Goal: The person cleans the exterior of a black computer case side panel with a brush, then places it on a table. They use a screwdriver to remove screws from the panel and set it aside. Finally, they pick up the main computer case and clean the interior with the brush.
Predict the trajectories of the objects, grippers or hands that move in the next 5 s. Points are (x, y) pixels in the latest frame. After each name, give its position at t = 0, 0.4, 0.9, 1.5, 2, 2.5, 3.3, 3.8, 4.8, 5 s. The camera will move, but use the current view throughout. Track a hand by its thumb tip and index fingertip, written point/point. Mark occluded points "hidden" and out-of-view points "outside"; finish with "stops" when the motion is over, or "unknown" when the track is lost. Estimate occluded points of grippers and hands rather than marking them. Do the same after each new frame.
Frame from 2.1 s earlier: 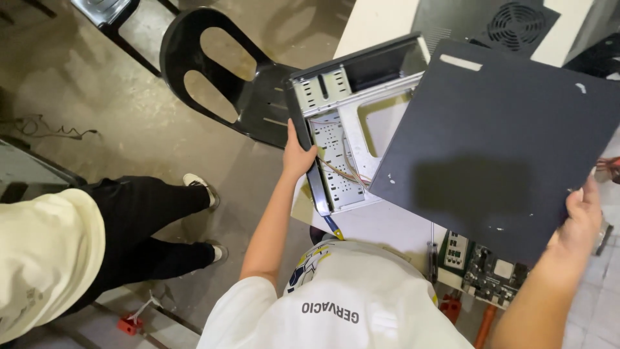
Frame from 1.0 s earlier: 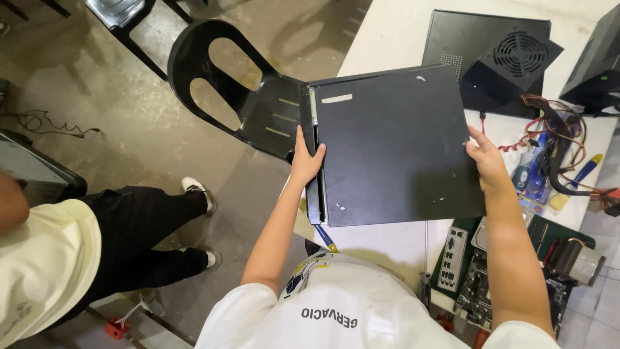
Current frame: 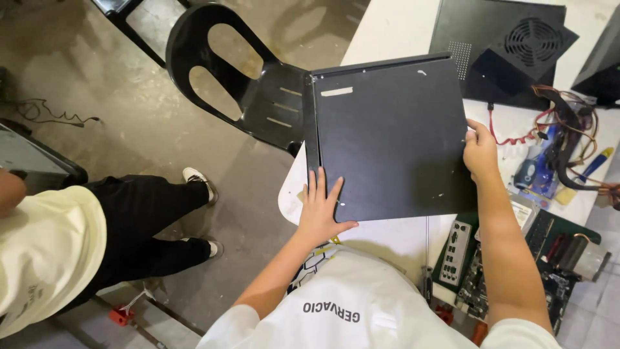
blue and yellow handled brush: (335, 239) (335, 239) (335, 239) (335, 239) (335, 239) (335, 239) (335, 239) (338, 230) (545, 267) (600, 202)
left hand: (357, 225)/(341, 177) (352, 225)/(342, 188) (347, 219)/(342, 188) (345, 219)/(324, 174) (336, 216)/(313, 170) (330, 207)/(300, 161) (316, 232)/(309, 216) (312, 224)/(313, 217) (344, 214)/(356, 215) (325, 181)/(327, 174)
right hand: (472, 129)/(467, 118) (473, 130)/(468, 119) (465, 132)/(467, 122) (456, 129)/(460, 121) (448, 126)/(457, 120) (452, 128)/(458, 121) (465, 154)/(469, 142) (425, 256)/(437, 250) (545, 263)/(540, 270) (595, 220)/(589, 221)

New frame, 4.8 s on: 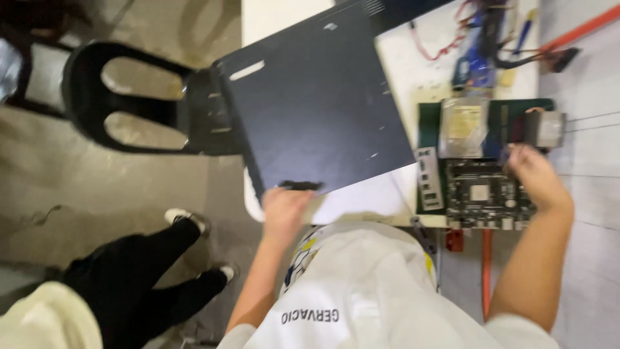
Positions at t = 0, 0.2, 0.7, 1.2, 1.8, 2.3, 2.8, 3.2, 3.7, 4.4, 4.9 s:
black case side panel with white sticker: (315, 105) (315, 105) (324, 95) (324, 96) (313, 116) (319, 118) stops
black computer case: (310, 107) (310, 107) (319, 98) (319, 99) (308, 116) (314, 118) stops
blue and yellow handled brush: (507, 160) (539, 71) (531, 17) (535, 29) stops
long screwdriver with black handle: (415, 221) (415, 221) (415, 221) (415, 221) (415, 221) (418, 221) (428, 224) (505, 176) (506, 167) (511, 193) (505, 202)
left hand: (301, 200)/(313, 196) (273, 176)/(271, 168) (266, 157)/(245, 155) (264, 157)/(243, 152) (238, 145)/(222, 132) (341, 115)/(344, 109) (427, 85)/(428, 85) (499, 98)/(503, 96) (479, 110)/(481, 106) (512, 107)/(518, 105) (420, 81)/(431, 80)
right hand: (510, 154)/(508, 163) (543, 90)/(539, 92) (536, 33)/(537, 35) (415, 115)/(401, 108) (380, 168)/(379, 153) (421, 228)/(424, 209) (433, 232)/(430, 223) (501, 204)/(494, 191) (506, 199)/(507, 176) (503, 223)/(509, 202) (499, 230)/(507, 210)

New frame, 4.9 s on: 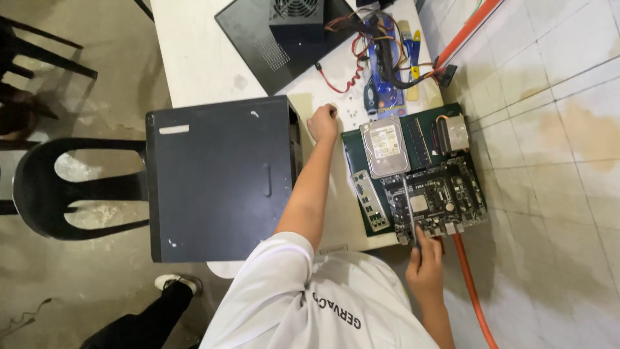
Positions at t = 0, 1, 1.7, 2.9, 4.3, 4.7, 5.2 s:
long screwdriver with black handle: (411, 221) (423, 232) (369, 223) (353, 227) (357, 228) (352, 227) (346, 253)
small silver screw: hidden hidden (337, 189) (305, 213) (323, 188) (315, 195) (297, 235)
left hand: (327, 119)/(337, 115) (356, 93)/(355, 93) (332, 190)/(331, 191) (303, 212)/(303, 212) (285, 191)/(277, 176) (294, 227)/(282, 183) (220, 224)/(172, 212)
right hand: (415, 248)/(419, 226) (426, 256)/(429, 237) (383, 248)/(378, 227) (380, 250)/(367, 236) (373, 248)/(364, 231) (365, 250)/(359, 233) (365, 269)/(354, 255)

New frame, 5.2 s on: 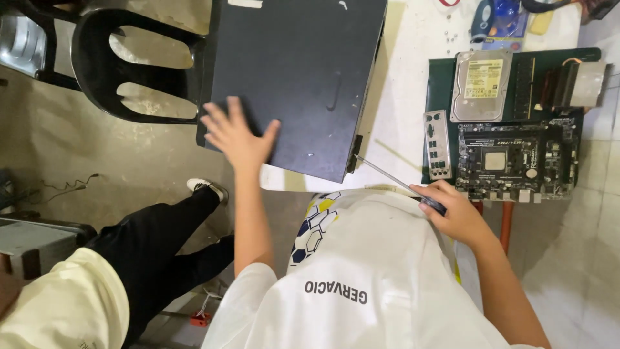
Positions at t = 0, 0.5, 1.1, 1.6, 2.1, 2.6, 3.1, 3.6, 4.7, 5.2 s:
long screwdriver with black handle: (405, 186) (414, 168) (419, 137) (408, 171) (397, 176) (396, 171) (400, 169) (398, 173) (407, 173) (408, 178)
small silver screw: (356, 156) (372, 130) (373, 102) (354, 158) (345, 159) (346, 159) hidden hidden hidden hidden
left hand: (277, 125)/(232, 98) (336, 171)/(275, 142) (345, 164)/(293, 162) (340, 170)/(299, 161) (340, 171)/(298, 160) (341, 171)/(300, 160) (415, 182)/(409, 169) (426, 169)/(422, 158) (429, 180)/(424, 166) (432, 181)/(432, 166)
right hand: (422, 207)/(413, 190) (424, 191)/(418, 173) (429, 160)/(424, 142) (426, 187)/(413, 173) (418, 190)/(405, 176) (423, 183)/(410, 170) (425, 182)/(422, 158) (422, 189)/(420, 159) (465, 178)/(466, 168) (463, 182)/(460, 193)

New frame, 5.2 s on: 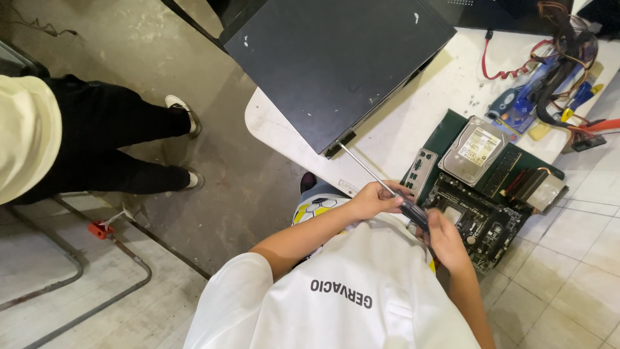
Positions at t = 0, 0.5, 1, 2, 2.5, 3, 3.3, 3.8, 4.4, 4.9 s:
left hand: (406, 199)/(411, 189) (324, 110)/(330, 107) (267, 19)/(238, 9) stops
right hand: (428, 213)/(419, 223) (417, 225)/(431, 200) (422, 215)/(418, 217) (410, 204)/(422, 198) (414, 197)/(424, 204) (423, 192)/(413, 204) (410, 208)/(427, 199) (404, 212)/(418, 204) (403, 201)/(409, 198) (395, 200)/(409, 188)

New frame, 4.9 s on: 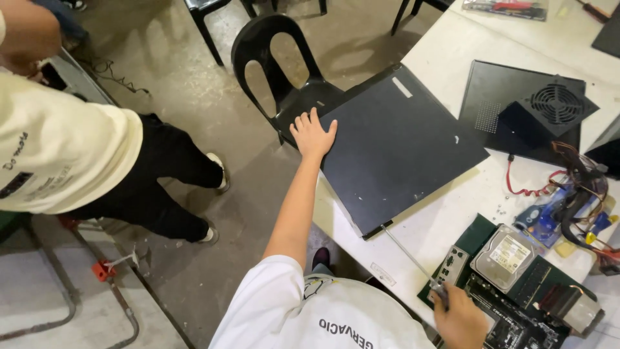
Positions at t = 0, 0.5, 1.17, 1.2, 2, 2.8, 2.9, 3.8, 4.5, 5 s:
black case side panel with white sticker: (397, 150) (397, 150) (397, 150) (397, 150) (397, 150) (397, 150) (397, 150) (379, 149) (385, 144) (383, 144)
black computer case: (394, 149) (394, 149) (394, 149) (394, 149) (394, 149) (394, 149) (394, 149) (376, 147) stops
blue and yellow handled brush: (601, 223) (601, 223) (601, 223) (601, 223) (601, 223) (601, 223) (601, 223) (599, 209) (301, 154) (342, 98)
long screwdriver with black handle: (424, 271) (416, 269) (431, 279) (434, 279) (417, 234) (417, 235) (413, 248) stops
left hand: (334, 120)/(312, 108) (334, 120)/(312, 108) (336, 121)/(313, 109) (336, 122)/(313, 109) (319, 119)/(305, 110) (339, 134)/(339, 115) (336, 133)/(336, 115) (299, 133)/(296, 123) (338, 179)/(312, 170) (342, 176)/(317, 167)
right hand: (430, 293)/(443, 282) (426, 295)/(435, 282) (434, 305)/(439, 293) (432, 299)/(439, 289) (414, 220)/(427, 218) (413, 231)/(418, 228) (422, 253)/(428, 250) (577, 218)/(590, 226) (341, 153)/(337, 150) (364, 121)/(366, 118)

